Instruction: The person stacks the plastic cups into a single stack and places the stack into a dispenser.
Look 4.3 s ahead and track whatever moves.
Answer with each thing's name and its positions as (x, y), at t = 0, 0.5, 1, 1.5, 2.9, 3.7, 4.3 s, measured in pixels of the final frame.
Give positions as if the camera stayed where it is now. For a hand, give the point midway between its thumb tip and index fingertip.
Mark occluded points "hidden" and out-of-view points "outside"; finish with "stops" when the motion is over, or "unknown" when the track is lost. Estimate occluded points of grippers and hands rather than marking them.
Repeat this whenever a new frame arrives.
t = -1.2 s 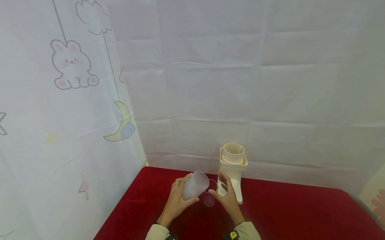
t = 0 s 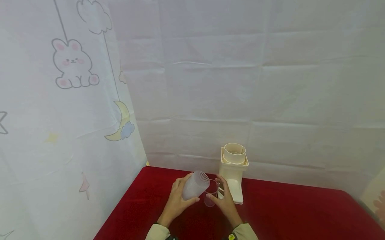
single clear plastic cup: (211, 193) (211, 194) (211, 193) (213, 191) (217, 187) (219, 182) (223, 178)
right hand: (217, 186) (215, 186) (218, 184) (221, 183) (226, 180) (229, 177) (235, 174)

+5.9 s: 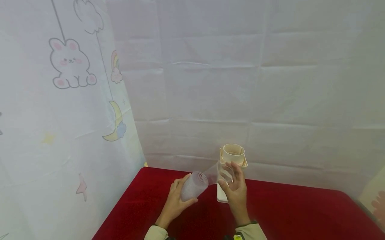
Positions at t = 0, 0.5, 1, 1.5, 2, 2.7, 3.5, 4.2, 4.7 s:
single clear plastic cup: (217, 174) (213, 175) (210, 176) (207, 178) (204, 180) (201, 182) (199, 183) hidden hidden
right hand: (230, 173) (225, 174) (223, 175) (218, 176) (215, 177) (212, 179) (209, 182) (206, 186) (202, 188)

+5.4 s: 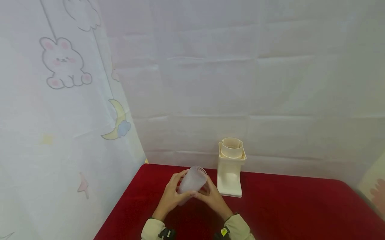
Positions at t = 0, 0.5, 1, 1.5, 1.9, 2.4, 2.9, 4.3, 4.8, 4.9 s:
stack of translucent plastic cups: (191, 185) (192, 185) (199, 184) (205, 183) (208, 182) (210, 180) (213, 179) (221, 175) (224, 173) (224, 172)
left hand: (195, 182) (194, 180) (200, 177) (205, 176) (208, 175) (211, 173) (214, 171) (222, 167) (224, 164) (224, 163)
right hand: (200, 183) (201, 181) (208, 178) (214, 176) (217, 176) (219, 173) (223, 172) (231, 168) (235, 165) (235, 164)

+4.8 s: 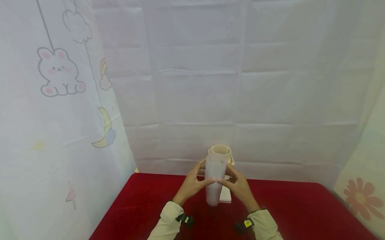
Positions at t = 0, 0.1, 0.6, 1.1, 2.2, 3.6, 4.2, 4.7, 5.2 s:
stack of translucent plastic cups: (215, 179) (215, 178) (219, 176) (220, 172) (221, 161) (224, 145) (225, 140) (226, 137) (227, 134)
left hand: (215, 170) (215, 169) (219, 166) (220, 164) (221, 153) (224, 138) (222, 135) (225, 132) (226, 128)
right hand: (225, 171) (225, 170) (229, 168) (230, 166) (231, 155) (234, 141) (235, 136) (236, 133) (238, 130)

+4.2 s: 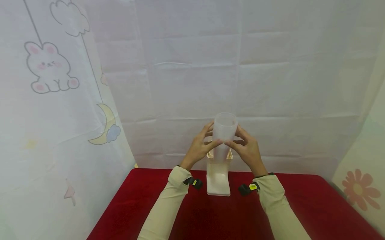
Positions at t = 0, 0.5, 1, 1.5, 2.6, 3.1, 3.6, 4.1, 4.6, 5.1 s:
stack of translucent plastic cups: (224, 137) (225, 133) (226, 130) (226, 126) (224, 125) (223, 129) (224, 134) (223, 139) (224, 142) (224, 145)
left hand: (221, 131) (224, 128) (225, 124) (224, 120) (222, 120) (222, 124) (222, 129) (223, 133) (223, 136) (223, 141)
right hand: (234, 132) (236, 129) (237, 126) (236, 122) (233, 122) (232, 126) (233, 131) (234, 135) (235, 139) (233, 144)

